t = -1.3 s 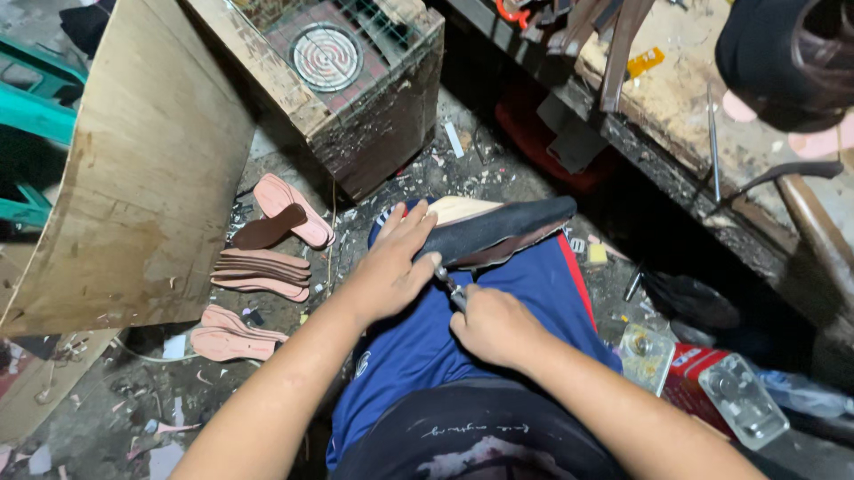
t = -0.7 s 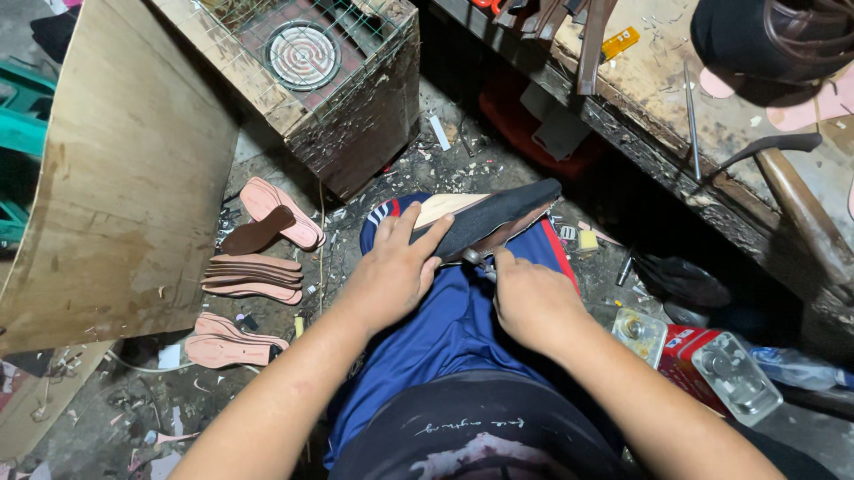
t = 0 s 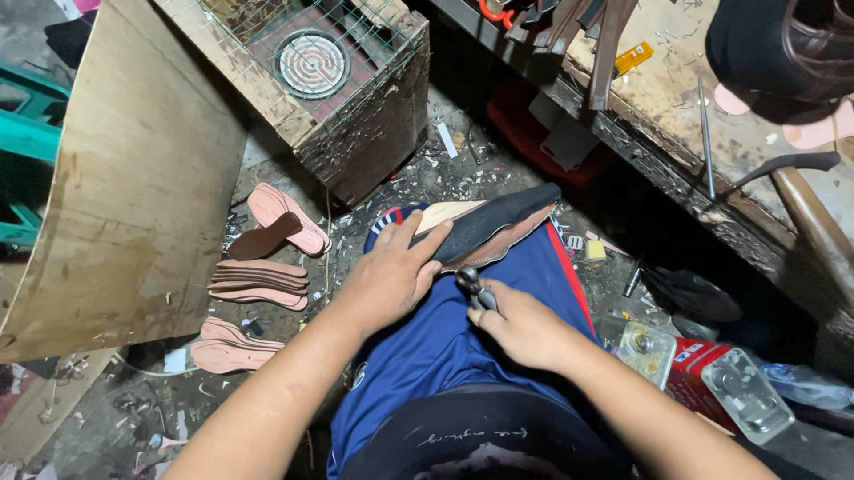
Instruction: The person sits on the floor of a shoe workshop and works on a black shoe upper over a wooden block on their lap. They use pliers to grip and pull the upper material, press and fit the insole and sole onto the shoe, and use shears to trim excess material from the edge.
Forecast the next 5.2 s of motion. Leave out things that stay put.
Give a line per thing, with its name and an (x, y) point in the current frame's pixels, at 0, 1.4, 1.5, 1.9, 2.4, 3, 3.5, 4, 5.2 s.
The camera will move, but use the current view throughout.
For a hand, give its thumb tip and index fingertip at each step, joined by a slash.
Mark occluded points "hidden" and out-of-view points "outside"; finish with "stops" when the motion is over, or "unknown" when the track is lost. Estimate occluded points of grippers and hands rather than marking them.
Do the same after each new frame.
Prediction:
black shoe on wooden last: (470, 231) (478, 234) (478, 237) (480, 239) (483, 240) (489, 241) (489, 243) (491, 238) (498, 236)
gray-handled metal pincers: (482, 296) (490, 282) (493, 281) (491, 280) (487, 282) (507, 276) (509, 285) (524, 268) (528, 288)
left hand: (436, 268)/(446, 222) (453, 266)/(455, 217) (456, 266)/(457, 216) (458, 273)/(456, 221) (461, 267)/(459, 216) (475, 275)/(477, 213) (478, 271)/(479, 214) (487, 263)/(475, 207) (499, 257)/(493, 211)
right hand: (475, 309)/(477, 286) (496, 302)/(509, 288) (501, 299)/(516, 286) (493, 294)/(511, 290) (494, 314)/(509, 297) (522, 294)/(532, 284) (519, 304)/(531, 289) (532, 287)/(545, 277) (528, 289)/(514, 286)

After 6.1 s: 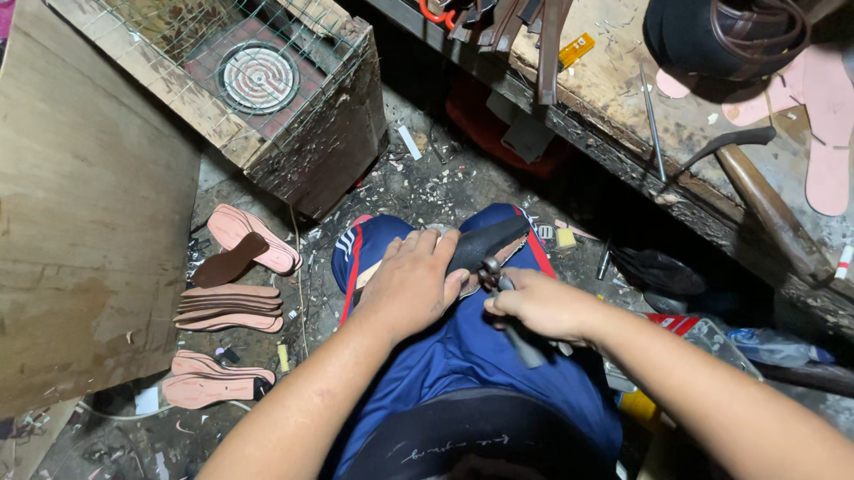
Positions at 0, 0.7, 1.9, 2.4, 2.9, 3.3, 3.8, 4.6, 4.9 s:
gray-handled metal pincers: (507, 296) (504, 276) (510, 302) (507, 292) (510, 289) (547, 363) stops
wooden-handled cobbler's hammer: (755, 189) (755, 189) (755, 189) (755, 189) (755, 189) (755, 189) (751, 179) (538, 264) (539, 252)
left hand: (461, 278)/(452, 233) (474, 268)/(465, 225) (472, 271)/(467, 228) (480, 267)/(463, 235) (489, 262)/(467, 245) (485, 272)/(463, 246) (452, 285)/(454, 226) (466, 276)/(465, 232) (433, 278)/(441, 231)
right hand: (491, 305)/(489, 300) (506, 293)/(517, 279) (495, 304)/(494, 310) (499, 306)/(501, 298) (508, 307)/(519, 294) (575, 318)/(586, 276) (729, 212)/(765, 203) (531, 291)/(551, 269) (531, 290)/(547, 270)

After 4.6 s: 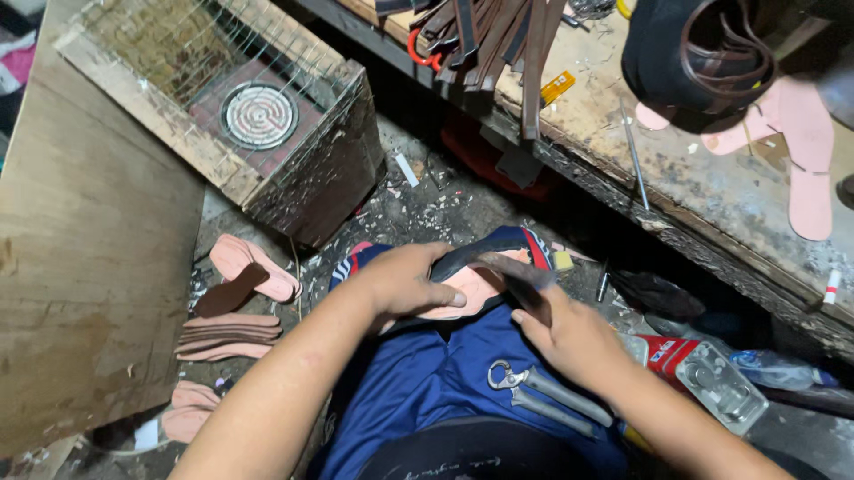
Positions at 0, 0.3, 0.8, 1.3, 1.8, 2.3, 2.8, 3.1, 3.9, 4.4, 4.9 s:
black shoe on wooden last: (456, 280) (448, 284) (445, 282) (440, 288) (467, 269) (398, 291) (416, 287) (413, 289) (417, 274) (425, 279) (426, 288)
gray-handled metal pincers: (540, 395) (540, 395) (540, 395) (540, 395) (540, 395) (527, 380) (442, 349) (453, 343) (442, 338) (453, 347) (447, 350)
wooden-handled cobbler's hammer: (528, 293) (527, 282) (491, 296) (528, 285) (749, 223) stops
left hand: (459, 305)/(459, 260) (427, 308)/(435, 260) (422, 307)/(417, 260) (410, 314)/(415, 269) (478, 252)/(468, 198) (361, 321)/(317, 278) (404, 311)/(391, 275) (404, 318)/(392, 285) (403, 337)/(402, 272) (409, 330)/(417, 275) (413, 350)/(422, 284)
right hand: (526, 318)/(546, 295) (524, 318)/(541, 297) (495, 324)/(510, 301) (529, 309)/(549, 284) (730, 251)/(772, 229) (519, 403)/(526, 347) (440, 341)/(425, 349) (438, 354)/(429, 346) (450, 359)/(447, 329) (441, 340)/(432, 338) (448, 366)/(445, 332)

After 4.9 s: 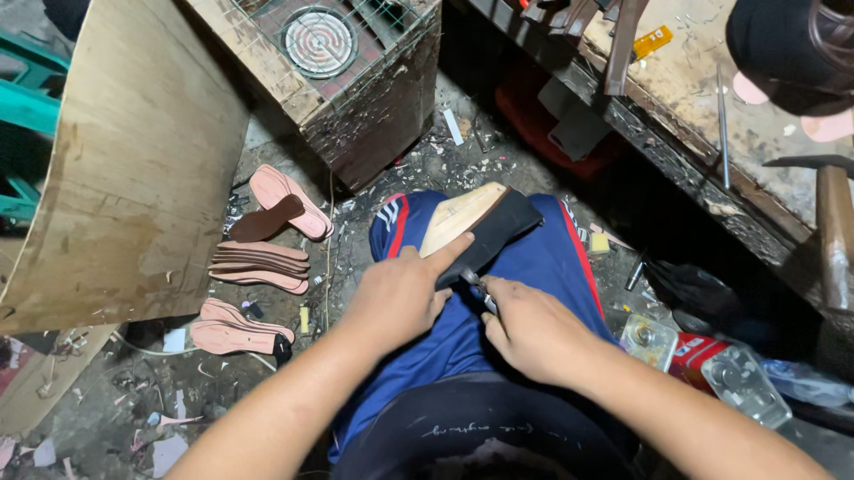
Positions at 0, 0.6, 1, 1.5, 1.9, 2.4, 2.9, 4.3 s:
black shoe on wooden last: (470, 237) (468, 230) (471, 237) (471, 230) (469, 223) (478, 224) (478, 222) (464, 246)
gray-handled metal pincers: (486, 299) (467, 277) (466, 290) (479, 280) (464, 265) (486, 267) (541, 328) (577, 357)
wooden-handled cobbler's hammer: (834, 213) (834, 213) (834, 213) (834, 213) (834, 213) (834, 213) (834, 213) (615, 254)
left hand: (447, 296)/(467, 233) (440, 282)/(461, 226) (442, 294)/(459, 234) (450, 267)/(457, 230) (448, 249)/(448, 215) (456, 257)/(470, 223) (464, 240)/(465, 201) (439, 269)/(436, 255)
right hand: (479, 317)/(480, 285) (476, 299)/(484, 280) (471, 311)/(479, 286) (486, 307)/(492, 284) (480, 298)/(487, 279) (495, 290)/(502, 273) (550, 341)/(527, 300) (610, 296)/(620, 284)

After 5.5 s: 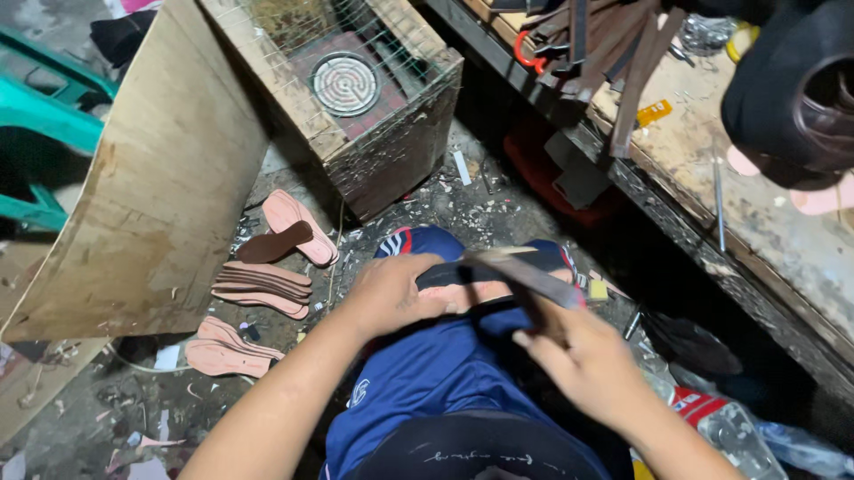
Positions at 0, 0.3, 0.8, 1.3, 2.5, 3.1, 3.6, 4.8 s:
black shoe on wooden last: (464, 280) (461, 271) (470, 268) (487, 245) (438, 263) (477, 328) (453, 325) (462, 320)
wooden-handled cobbler's hammer: (534, 301) (530, 292) (562, 283) (805, 265) (820, 271) stops
left hand: (448, 304)/(440, 269) (446, 306)/(441, 259) (444, 306)/(437, 257) (470, 286)/(472, 214) (398, 225)/(459, 231) (457, 296)/(499, 312) (434, 308)/(476, 308) (415, 254)/(452, 262)
right hand: (525, 339)/(537, 292) (530, 332)/(537, 293) (557, 322)/(568, 269) (782, 292)/(817, 266) (593, 409)/(595, 406) (503, 308)/(513, 241) (451, 271)/(447, 230) (495, 279)/(473, 271)

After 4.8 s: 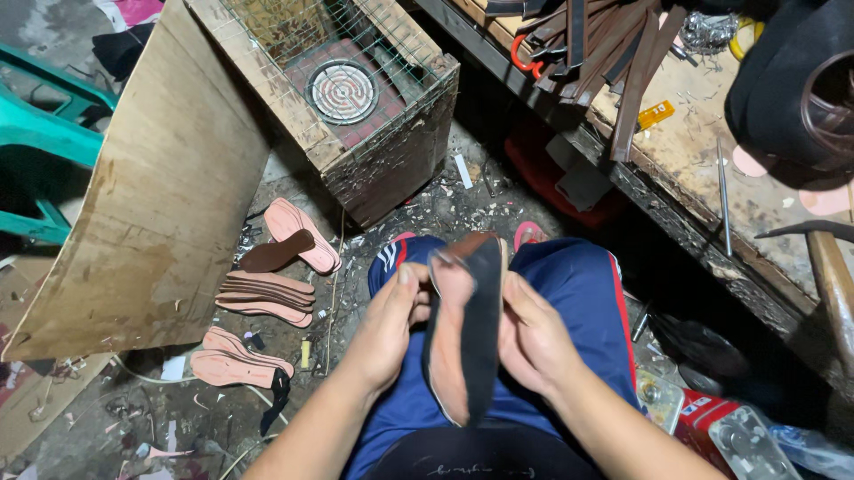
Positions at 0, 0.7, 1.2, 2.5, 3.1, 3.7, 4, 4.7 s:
black shoe on wooden last: (464, 331) (453, 332) (457, 345) (429, 286) (497, 359) (490, 332) (445, 269) (445, 287)
gray-handled metal pincers: (575, 432) (575, 432) (575, 432) (545, 403) (590, 396) (648, 408) (517, 382) (504, 383)
left hand: (414, 265)/(452, 272) (424, 233)/(452, 241) (476, 275)/(464, 243) (450, 314)/(424, 225) (510, 358)/(484, 296) (492, 355)/(494, 280) (454, 304)/(457, 214) (448, 326)/(452, 239)
right hand: (497, 288)/(474, 279) (477, 266)/(474, 259) (489, 269)/(491, 263) (582, 418)/(510, 361) (551, 385)/(536, 375) (572, 421)/(578, 393) (501, 390)/(470, 350) (481, 357)/(457, 361)

